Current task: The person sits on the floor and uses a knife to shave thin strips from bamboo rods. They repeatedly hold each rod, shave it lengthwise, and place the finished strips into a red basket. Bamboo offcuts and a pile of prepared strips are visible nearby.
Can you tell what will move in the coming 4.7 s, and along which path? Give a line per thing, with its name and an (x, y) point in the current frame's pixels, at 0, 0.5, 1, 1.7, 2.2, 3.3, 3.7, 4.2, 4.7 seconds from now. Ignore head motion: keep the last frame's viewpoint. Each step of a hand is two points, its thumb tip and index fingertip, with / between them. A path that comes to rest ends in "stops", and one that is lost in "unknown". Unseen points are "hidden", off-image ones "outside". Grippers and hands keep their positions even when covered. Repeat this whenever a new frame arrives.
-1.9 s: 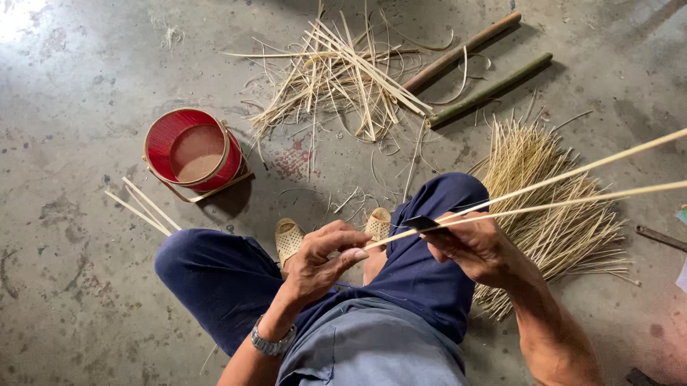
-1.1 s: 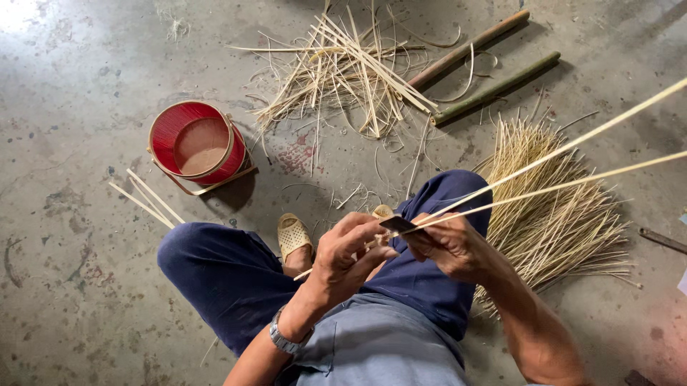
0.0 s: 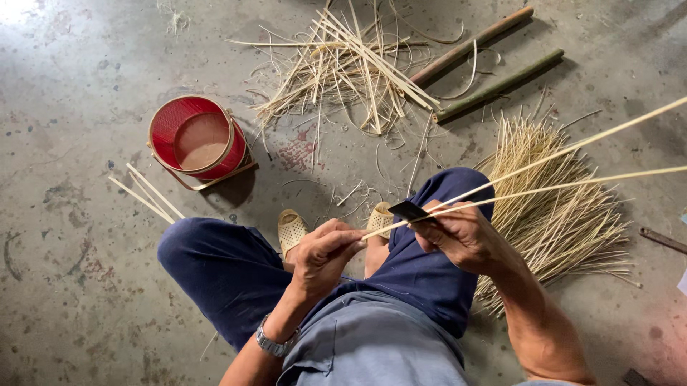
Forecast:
dark-bladed knife with wooden handle: (411, 212) (379, 226) (375, 229) (367, 267) (418, 227) (426, 231) (425, 273) (453, 225) (422, 250)
thin pale bamboo strip: (515, 173) (509, 158) (508, 156) (426, 137) (348, 134) (339, 152) (301, 186) (362, 179) (396, 238)
thin pale bamboo strip: (521, 194) (518, 189) (517, 182) (397, 135) (329, 137) (313, 182) stops
left hand: (366, 245)/(365, 231) (378, 245)/(375, 236) (366, 251)/(366, 240) (402, 214)/(415, 216) (359, 157)/(366, 162) (295, 142)/(308, 151) (180, 52)/(193, 59) (348, 201)/(349, 190) (393, 260)/(392, 241)
right hand: (418, 231)/(425, 239) (389, 241)/(397, 248) (387, 246)/(392, 252) (385, 271)/(366, 271) (402, 250)/(392, 252) (407, 249)/(407, 252) (408, 283)/(412, 277) (446, 233)/(431, 231) (420, 263)/(412, 243)

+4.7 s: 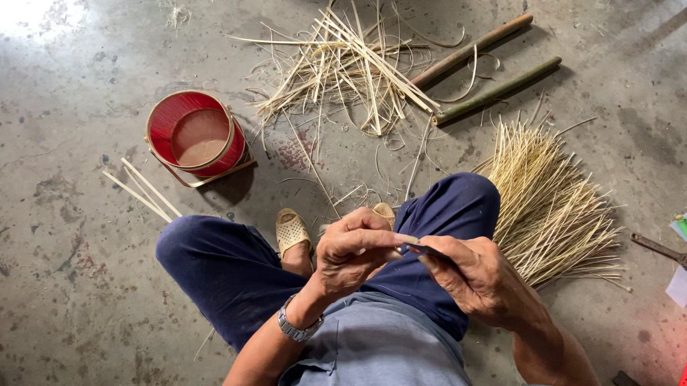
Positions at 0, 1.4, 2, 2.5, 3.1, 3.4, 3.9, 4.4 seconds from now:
dark-bladed knife with wooden handle: (427, 251) (403, 290) (401, 304) (409, 275) (407, 252) (391, 249) (400, 244) (420, 234)
thin pale bamboo strip: (401, 238) (335, 232) (324, 237) (385, 268) (374, 254) (369, 250) (386, 249) (394, 243)
left hand: (398, 260)/(398, 241) (399, 279)/(400, 266) (394, 300)/(393, 283) (381, 275)/(380, 260) (372, 261)/(374, 245) (391, 259)/(387, 246) (386, 258)/(382, 246) (379, 254)/(378, 239)
right hand: (425, 264)/(418, 244) (417, 292)/(415, 272) (421, 303)/(415, 284) (409, 285)/(409, 272) (421, 275)/(416, 257) (404, 273)/(398, 262) (413, 265)/(410, 255) (428, 256)/(418, 242)

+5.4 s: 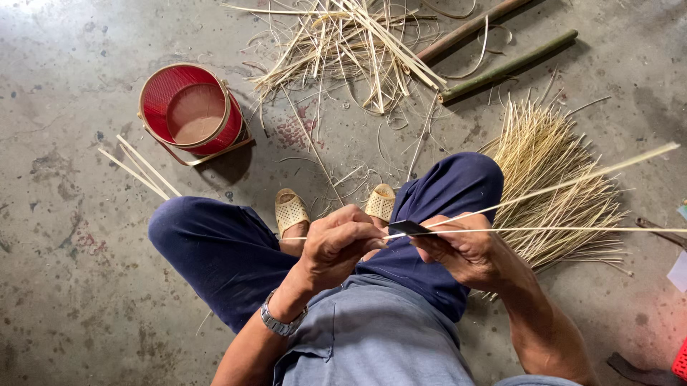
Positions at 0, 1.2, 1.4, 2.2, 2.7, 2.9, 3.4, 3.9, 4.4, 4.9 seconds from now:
dark-bladed knife with wooden handle: (410, 228) (397, 234) (395, 233) (398, 230) (394, 232) (385, 235) (397, 229) (396, 230) (383, 234) (393, 222)
thin pale bamboo strip: (451, 229) (459, 234) (465, 237) (480, 222) (483, 222) (484, 230) (492, 215) (497, 207) (506, 212) (504, 200)
left hand: (385, 247)/(383, 235) (388, 252)/(387, 237) (387, 251)/(387, 234) (374, 257)/(375, 238) (374, 252)/(372, 239) (381, 248)/(378, 238) (363, 253)/(361, 240) (364, 257)/(364, 237) (371, 254)/(371, 240) (358, 249)/(356, 236)
right hand: (419, 247)/(412, 239) (407, 251)/(403, 245) (407, 252)/(401, 245) (407, 248)/(396, 242) (405, 251)/(392, 240) (402, 251)/(394, 250) (406, 248)/(398, 243) (405, 249)/(395, 241) (392, 251)/(387, 246) (400, 239)/(396, 239)

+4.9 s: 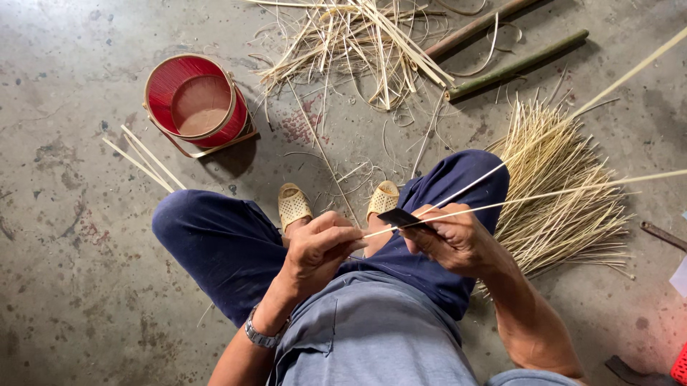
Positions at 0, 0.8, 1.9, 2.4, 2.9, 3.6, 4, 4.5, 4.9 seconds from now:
dark-bladed knife with wooden handle: (400, 219) (398, 224) (390, 229) (389, 229) (390, 223) (379, 233) (364, 251) (369, 252) (456, 233)
thin pale bamboo strip: (515, 200) (520, 198) (521, 209) (521, 184) (521, 209) (526, 247) (473, 123) (465, 138) (387, 126)
left hand: (365, 245)/(363, 232) (367, 252)/(368, 232) (355, 247)/(360, 237) (368, 247)/(372, 234) (367, 248)/(366, 233) (369, 248)/(369, 234) (360, 220)/(388, 200) (413, 219)/(417, 219) (398, 153)/(402, 156)
right hand: (407, 237)/(403, 237) (402, 239)/(393, 234) (400, 243)/(392, 238) (394, 245)/(389, 242) (396, 239)/(392, 236) (389, 248)/(381, 239) (384, 262)/(372, 255) (390, 262)/(382, 257) (418, 250)/(407, 234)

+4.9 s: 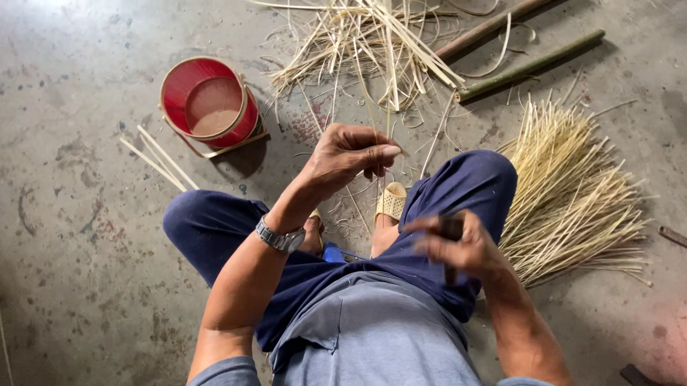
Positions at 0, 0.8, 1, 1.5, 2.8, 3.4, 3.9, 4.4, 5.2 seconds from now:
dark-bladed knife with wooden handle: (451, 231) (573, 200) (564, 215) (530, 244) (388, 211) (390, 206) (463, 144) (404, 196) (492, 272)
thin pale bamboo strip: (381, 123) (591, 111) (613, 120) hidden hidden hidden hidden hidden hidden
thin pale bamboo strip: (349, 191) (349, 191) (349, 191) (349, 191) (330, 152) (333, 139) (473, 85) (570, 230) hidden
left hand: (393, 151)/(397, 154) (486, 151)/(481, 144) (421, 155)/(420, 155) (370, 182)/(366, 189) (333, 186)/(329, 187) (329, 170)/(336, 173) (390, 182)/(393, 182) (410, 129)/(414, 96) (454, 274)/(463, 252)
right hand: (413, 247)/(402, 231) (534, 196)/(531, 200) (535, 206)/(536, 211) (513, 233)/(515, 251) (382, 215)/(368, 224) (381, 213)/(369, 212) (438, 148)/(432, 138) (383, 196)/(384, 188) (488, 283)/(485, 267)

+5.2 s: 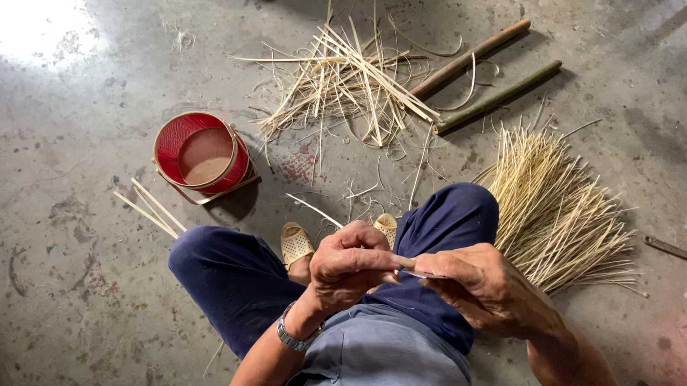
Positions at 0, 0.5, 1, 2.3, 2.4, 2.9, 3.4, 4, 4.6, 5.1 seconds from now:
dark-bladed knife with wooden handle: (425, 274) (411, 278) (407, 275) (375, 285) (372, 283) (425, 270) (423, 276) (419, 279) stops
thin pale bamboo strip: (335, 222) (330, 222) (331, 222) (339, 220) (340, 221) (363, 205) (350, 215) stops
left hand: (398, 281)/(399, 259) (394, 280)/(395, 257) (394, 279)/(392, 257) (360, 287)/(366, 268) (359, 287)/(366, 268) (411, 268)/(407, 251) (409, 273)/(410, 256) stops
right hand: (425, 285)/(417, 270) (417, 287)/(405, 273) (415, 284)/(402, 267) (403, 297)/(404, 287) (400, 298)/(399, 285) (427, 279)/(426, 266) (421, 289)/(418, 271) stops

